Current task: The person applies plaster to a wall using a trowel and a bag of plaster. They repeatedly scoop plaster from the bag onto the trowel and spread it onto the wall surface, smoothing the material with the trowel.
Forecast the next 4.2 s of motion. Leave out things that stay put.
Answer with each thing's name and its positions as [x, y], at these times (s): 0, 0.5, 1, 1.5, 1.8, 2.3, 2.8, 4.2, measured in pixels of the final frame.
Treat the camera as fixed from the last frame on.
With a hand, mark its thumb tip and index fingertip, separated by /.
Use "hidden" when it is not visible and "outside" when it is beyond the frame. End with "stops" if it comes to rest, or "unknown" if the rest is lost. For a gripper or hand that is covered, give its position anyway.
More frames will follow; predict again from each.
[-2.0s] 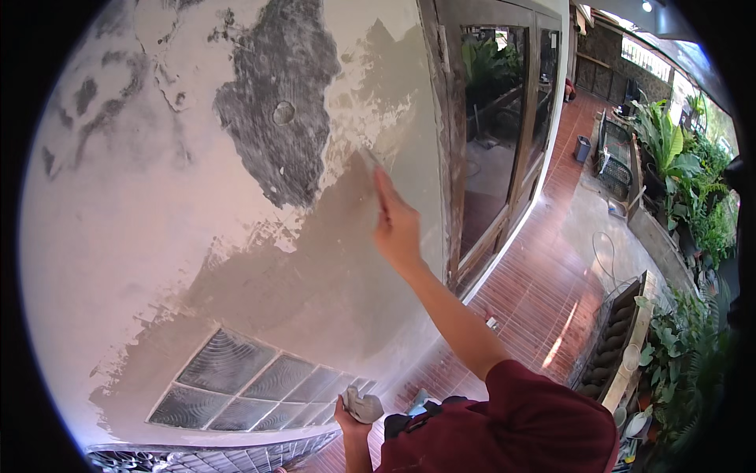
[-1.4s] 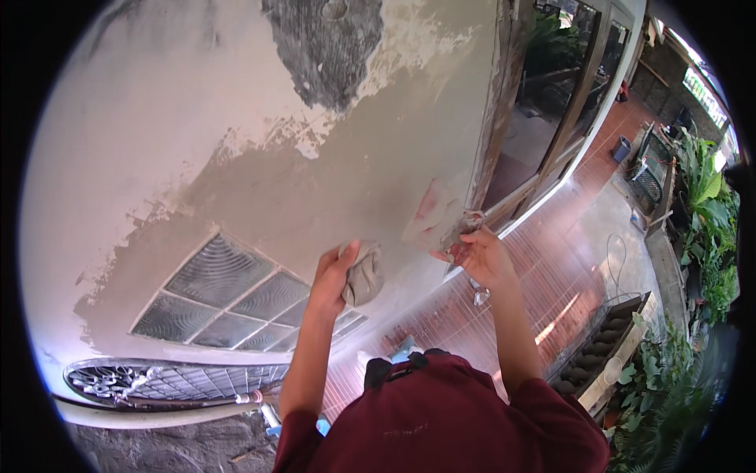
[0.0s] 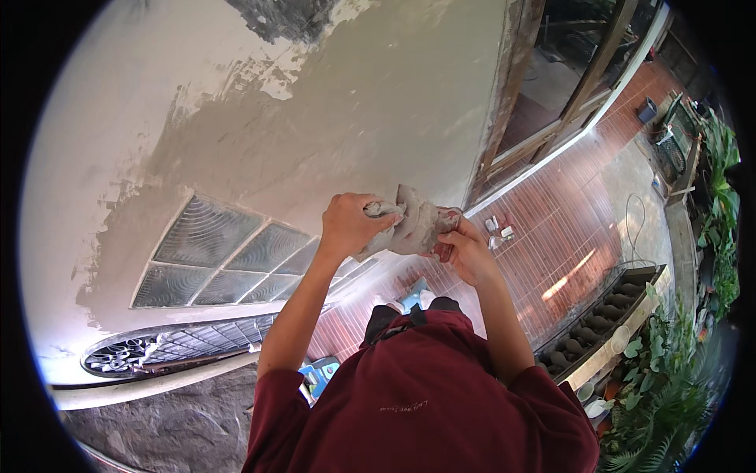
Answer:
red-handled plaster trowel: [422, 225] [417, 221] [418, 223] [418, 229] [419, 226] [417, 233] [416, 234] [407, 248]
plastic bag of grey plaster: [378, 229] [372, 244] [371, 253] [370, 243] [374, 260] [370, 247] [365, 256] [363, 251]
left hand: [399, 219]/[384, 207] [391, 233]/[378, 221] [389, 246]/[377, 234] [384, 231]/[373, 222] [392, 249]/[380, 238] [387, 234]/[375, 226] [387, 239]/[374, 229] [377, 240]/[369, 225]
right hand: [443, 236]/[431, 214] [440, 231]/[429, 209] [441, 231]/[430, 210] [441, 239]/[429, 218] [441, 237]/[431, 216] [439, 243]/[429, 222] [438, 244]/[429, 223] [428, 255]/[417, 236]

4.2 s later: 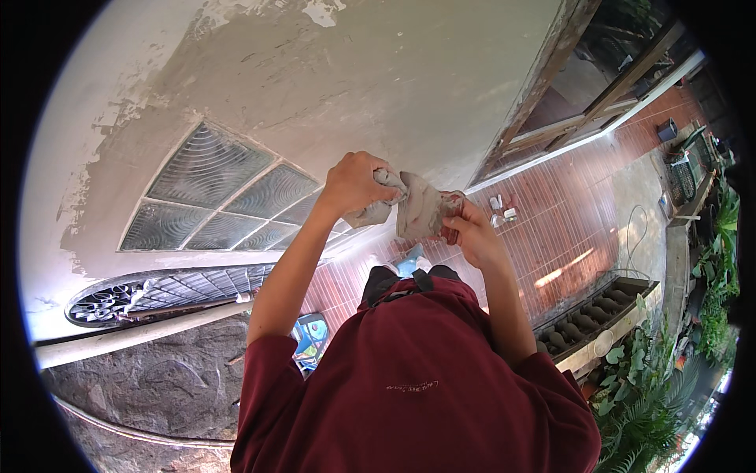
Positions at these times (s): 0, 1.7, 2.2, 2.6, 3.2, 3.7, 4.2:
red-handled plaster trowel: [423, 208] [414, 188] [397, 203] [387, 205] [399, 195] [419, 193] [437, 204]
plastic bag of grey plaster: [377, 205] [404, 258] [398, 271] [398, 271] [404, 264] [410, 263] [404, 271]
left hand: [394, 195]/[386, 179] [407, 223]/[417, 222] [410, 243]/[415, 235] [410, 247]/[412, 237] [417, 239]/[421, 230] [427, 238]/[433, 231] [429, 252]/[437, 246]
right hand: [445, 219]/[435, 198] [427, 214]/[434, 193] [417, 213]/[400, 190] [402, 213]/[381, 195] [414, 202]/[398, 183] [438, 205]/[424, 187] [450, 225]/[443, 203]

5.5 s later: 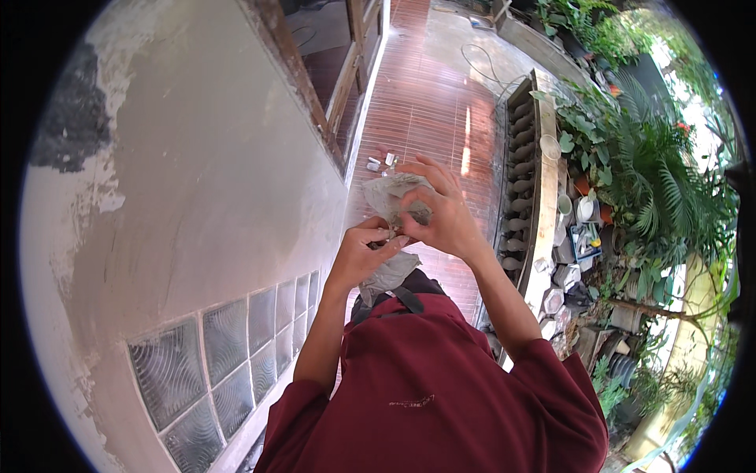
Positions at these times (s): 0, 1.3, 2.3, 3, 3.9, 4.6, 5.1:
red-handled plaster trowel: [391, 199] [449, 189] [339, 135] [245, 22] outside outside outside
plastic bag of grey plaster: [389, 273] [425, 256] [358, 236] [289, 310] [304, 322] stops
left hand: [403, 242]/[404, 235] [441, 224]/[435, 230] [339, 180]/[354, 172] [263, 328]/[266, 290] [282, 328]/[291, 311] [277, 322]/[287, 306] [282, 322]/[293, 307]
right hand: [409, 217]/[411, 207] [633, 325]/[638, 325] [390, 136]/[361, 146] [263, 19]/[252, 21] outside outside [194, 3]/outside

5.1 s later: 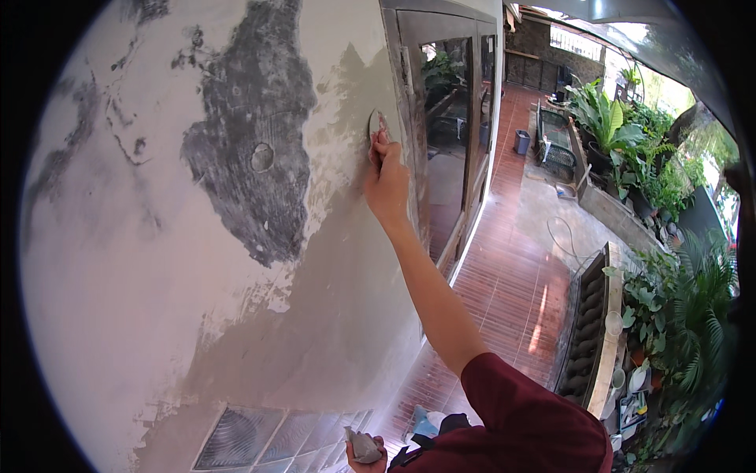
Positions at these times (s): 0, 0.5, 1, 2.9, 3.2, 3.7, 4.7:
red-handled plaster trowel: [377, 132] [361, 179] [374, 123] [347, 318] [405, 196] [366, 318] [405, 284]
plastic bag of grey plaster: [363, 446] [355, 437] [363, 444] [355, 455] [356, 455] [353, 449] outside
left hand: [342, 441]/[358, 434] [335, 433]/[348, 424] [343, 439]/[357, 432] [339, 451]/[349, 443] [342, 450]/[352, 442] [341, 444]/[349, 436] [329, 471]/[335, 460]
right hand: [379, 160]/[380, 147] [379, 210]/[379, 183] [376, 162]/[371, 132] [349, 347]/[350, 313] [404, 218]/[409, 189] [370, 341]/[368, 312] [405, 308]/[411, 281]

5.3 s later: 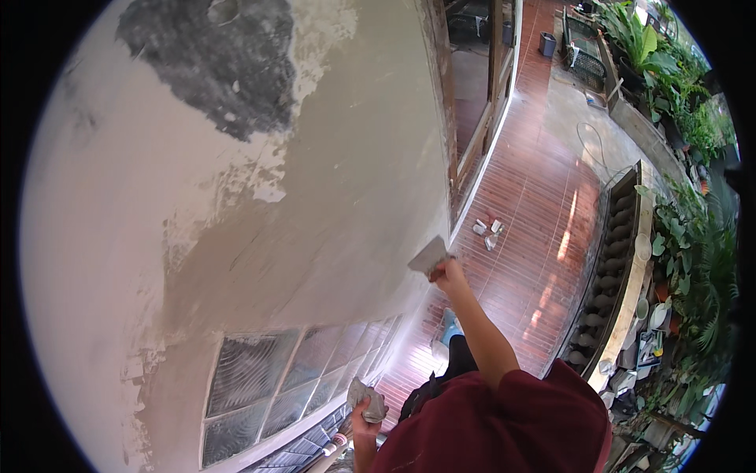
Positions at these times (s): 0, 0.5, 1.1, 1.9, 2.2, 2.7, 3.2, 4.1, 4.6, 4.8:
red-handled plaster trowel: [431, 258] [452, 283] [467, 290] [454, 248] [447, 270] [443, 284] stops
plastic bag of grey plaster: [370, 403] [383, 367] [420, 331] [422, 312] [419, 313] [405, 316] [408, 318] [421, 327] stops
left hand: [365, 399]/[368, 389] [384, 359]/[383, 352] [424, 320]/[419, 313] [439, 290]/[425, 289] [428, 289]/[420, 291] [410, 296]/[402, 298] [412, 299]/[401, 299] [423, 313]/[414, 311] [430, 319]/[418, 321] [427, 317]/[414, 319]
right hand: [439, 264]/[437, 251] [467, 294]/[463, 287] [481, 293]/[475, 288] [475, 241]/[470, 240] [467, 259]/[460, 260] [460, 277]/[449, 274] stops

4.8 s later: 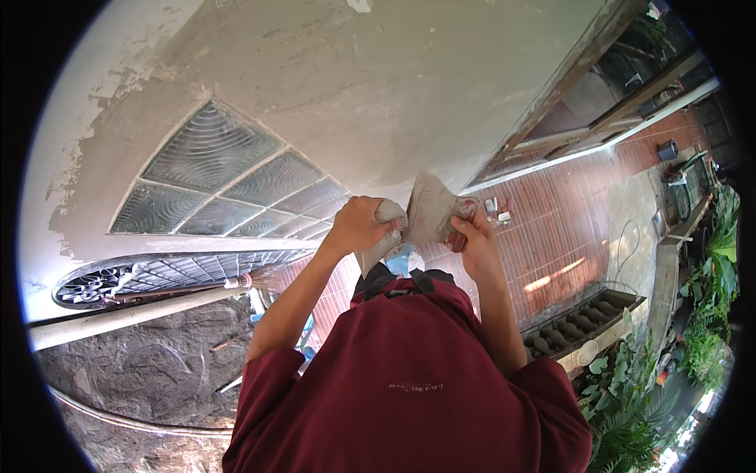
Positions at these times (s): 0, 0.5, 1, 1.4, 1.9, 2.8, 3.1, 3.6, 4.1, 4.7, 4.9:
red-handled plaster trowel: [436, 212] [430, 219] [430, 209] [431, 209] [420, 227] [425, 225] [424, 225] [433, 229] [439, 215] [451, 196] [442, 192]
plastic bag of grey plaster: [385, 232] [382, 206] [387, 207] [381, 207] [377, 206] [375, 217] [371, 200] [351, 212] [371, 221] [345, 232] [335, 238]
left hand: [398, 223]/[386, 216] [398, 195]/[386, 187] [401, 193]/[389, 187] [399, 193]/[389, 188] [395, 192]/[385, 185] [394, 199]/[387, 195] [387, 179]/[379, 176] [353, 180]/[363, 182] [386, 199]/[385, 196] [338, 199]/[348, 197] [329, 207]/[338, 204]
right hand: [454, 216]/[450, 208] [447, 220]/[442, 212] [448, 217]/[443, 211] [450, 214]/[447, 207] [439, 227]/[433, 220] [444, 225]/[438, 217] [443, 225]/[437, 217] [454, 223]/[448, 212] [464, 214]/[459, 199] [477, 203]/[474, 186] [468, 199]/[464, 182]

